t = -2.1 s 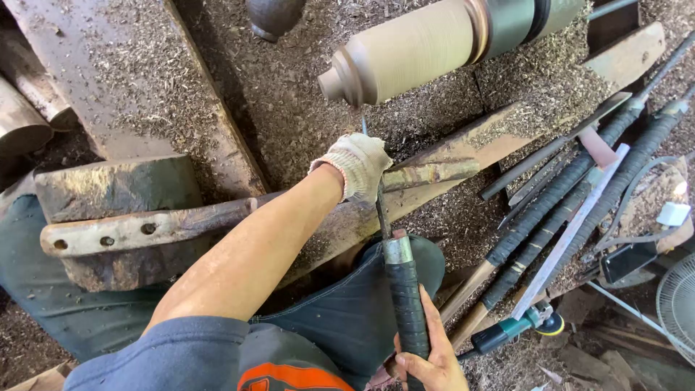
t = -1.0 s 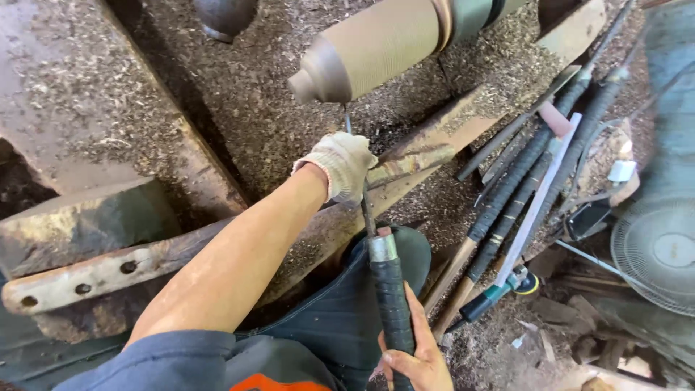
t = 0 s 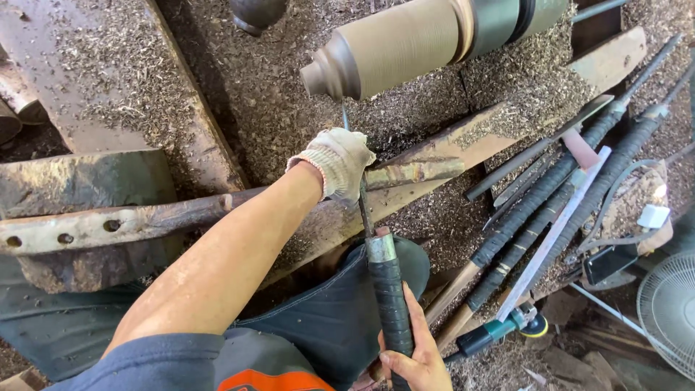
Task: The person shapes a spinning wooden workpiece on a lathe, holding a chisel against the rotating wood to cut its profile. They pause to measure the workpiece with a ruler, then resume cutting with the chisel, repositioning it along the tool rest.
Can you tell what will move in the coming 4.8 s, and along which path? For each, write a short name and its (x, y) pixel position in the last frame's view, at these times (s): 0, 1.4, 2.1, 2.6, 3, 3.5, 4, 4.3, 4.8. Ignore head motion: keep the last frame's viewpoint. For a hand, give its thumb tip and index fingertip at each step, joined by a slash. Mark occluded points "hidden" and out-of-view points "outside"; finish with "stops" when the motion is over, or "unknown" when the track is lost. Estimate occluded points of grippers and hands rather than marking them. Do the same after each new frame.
long chisel with black-wrapped handle and metal ferrule: (381, 249) (370, 253) (382, 249) (381, 263) (372, 257) (374, 258) (382, 254) (391, 249) (371, 259)
left hand: (349, 195)/(355, 171) (342, 197)/(352, 175) (347, 194)/(354, 174) (338, 182)/(360, 155) (345, 185)/(353, 171) (347, 191)/(350, 175) (345, 190)/(349, 176) (348, 186)/(350, 173) (340, 195)/(345, 177)
right hand: (383, 361)/(406, 282) (358, 362)/(391, 293) (387, 359)/(406, 283) (385, 387)/(408, 298) (358, 382)/(397, 300) (368, 375)/(401, 300) (387, 372)/(408, 294) (405, 371)/(421, 286) (361, 387)/(394, 303)

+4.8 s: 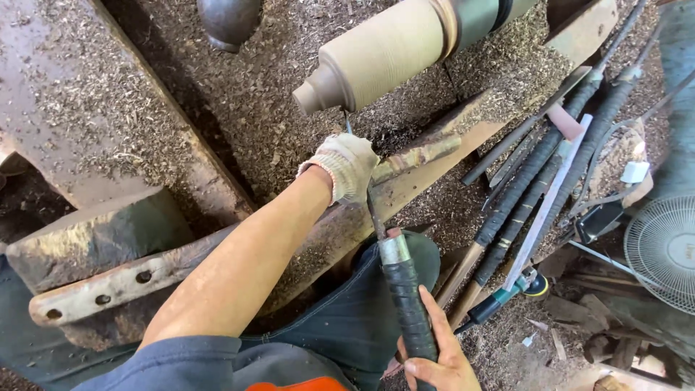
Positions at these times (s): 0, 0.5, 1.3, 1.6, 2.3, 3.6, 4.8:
long chisel with black-wrapped handle and metal ferrule: (394, 250) (392, 251) (408, 239) (413, 233) (389, 242) (405, 220) (405, 226)
wooden tool rest bar with three holes: (241, 230) (242, 226) (248, 220) (246, 217) (260, 197) (238, 201) (241, 210)
left hand: (353, 194)/(354, 176) (355, 191)/(353, 173) (363, 192)/(358, 171) (362, 187)/(358, 169) (356, 177)/(356, 163) stops
right hand: (408, 368)/(422, 286) (405, 359)/(419, 287) (436, 344)/(436, 272) (450, 340)/(443, 264) (398, 343)/(405, 280) (441, 325)/(436, 250) (442, 329)/(439, 255)

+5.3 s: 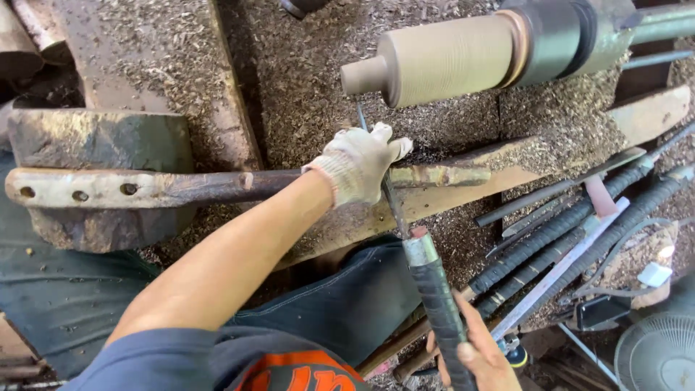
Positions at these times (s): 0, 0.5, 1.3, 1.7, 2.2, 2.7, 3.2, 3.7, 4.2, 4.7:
long chisel with black-wrapped handle and metal ferrule: (419, 251) (412, 297) (404, 263) (410, 257) (405, 259) (389, 263) (373, 267) (380, 267) (403, 261) (387, 262)
wooden tool rest bar with three holes: (248, 182) (265, 193) (234, 192) (234, 189) (232, 190) (231, 195) (223, 201) (224, 196) (232, 186) (227, 191)
left hand: (369, 187)/(395, 153) (360, 97)/(342, 34) (364, 179)/(380, 157) (369, 186)/(370, 161) (366, 189)/(367, 162) (363, 189)/(373, 165) (359, 192)/(370, 166) (359, 190)/(371, 166) stops
right hand: (461, 350)/(450, 297) (427, 368)/(433, 327) (424, 388)/(434, 310) (438, 373)/(441, 301) (425, 370)/(434, 298) (391, 381)/(412, 309) (357, 382)/(389, 312) (376, 385)/(399, 320) (422, 376)/(434, 312) (386, 378)/(407, 310)

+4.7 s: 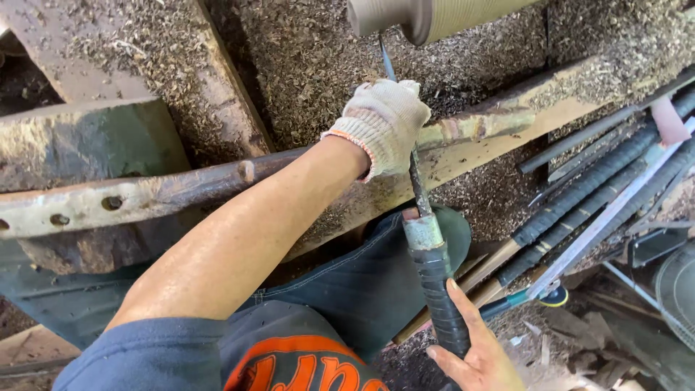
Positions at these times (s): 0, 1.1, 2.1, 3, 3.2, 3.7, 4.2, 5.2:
long chisel with black-wrapped handle and metal ferrule: (424, 232) (489, 215) (472, 161) stops
long white ruler: (612, 211) (612, 211) (574, 223) (257, 29) (267, 25) (282, 37) (284, 45) (577, 206)
wooden tool rest bar with three holes: (248, 172) (237, 108) stops
left hand: (396, 157)/(400, 131) (369, 24)/outside outside (266, 5)/(239, 5) (269, 0)/(243, 8) outside outside outside
right hand: (431, 352)/(449, 283) (472, 297)/(456, 266) (487, 293)/(498, 286) outside outside outside outside (501, 241)/(521, 255)

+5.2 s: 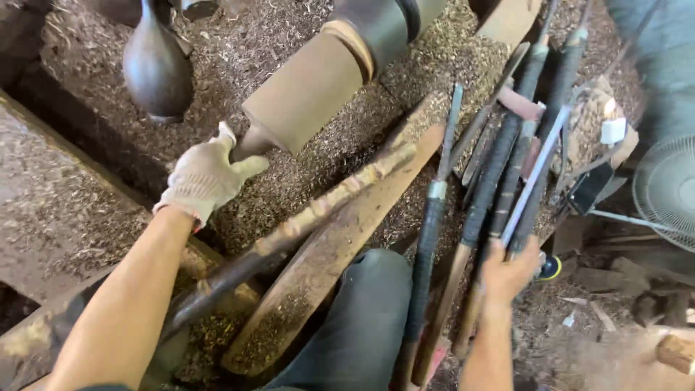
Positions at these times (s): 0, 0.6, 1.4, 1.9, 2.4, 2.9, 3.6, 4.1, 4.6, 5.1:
long chisel with black-wrapped handle and metal ferrule: (437, 192) (442, 193) (430, 331) (410, 305) (417, 311) (415, 305) (406, 298) (406, 299) (407, 287) (405, 288)
long white ruler: (534, 179) (516, 156) stops
wooden tool rest bar with three holes: (204, 291) (190, 278) (209, 281) (209, 281) (250, 268) (255, 263) (252, 266) (246, 268) stops
left hand: (266, 158)/(215, 116) (262, 290)/(228, 263) (428, 362)/(458, 350) (363, 266)/(385, 259) (335, 213)/(355, 181) (342, 212)/(346, 188) (338, 213)/(341, 193) (338, 215)/(340, 192) (334, 212)/(340, 180) (334, 211)/(338, 186)
right hand: (494, 240)/(516, 242) (410, 354)/(415, 331) unknown

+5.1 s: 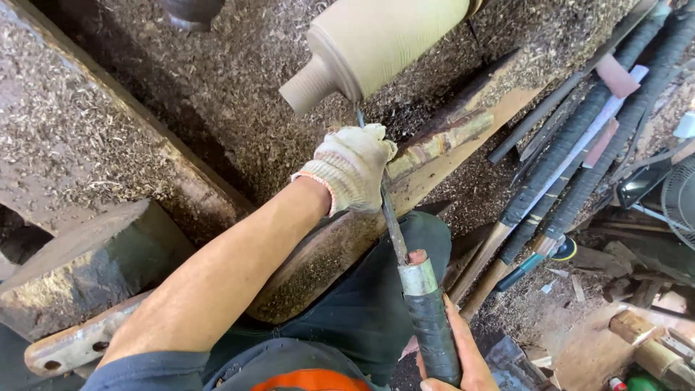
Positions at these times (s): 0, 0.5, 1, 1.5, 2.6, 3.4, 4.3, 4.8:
long chisel with black-wrapped handle and metal ferrule: (418, 278) (420, 276) (418, 270) (418, 272) (416, 268) (422, 262) (413, 262) (418, 256)
left hand: (370, 195)/(379, 165) (372, 196)/(380, 162) (368, 196)/(373, 169) (368, 196)/(369, 175) (367, 196)/(368, 172) (366, 197)/(374, 162) (361, 202)/(364, 169) (361, 197)/(373, 151)
right hand: (421, 380)/(441, 299) (426, 377)/(445, 294) (433, 377)/(443, 291) (426, 375)/(443, 289) (422, 367)/(441, 287) (438, 365)/(447, 275) (426, 364)/(441, 275) (435, 360)/(446, 273)

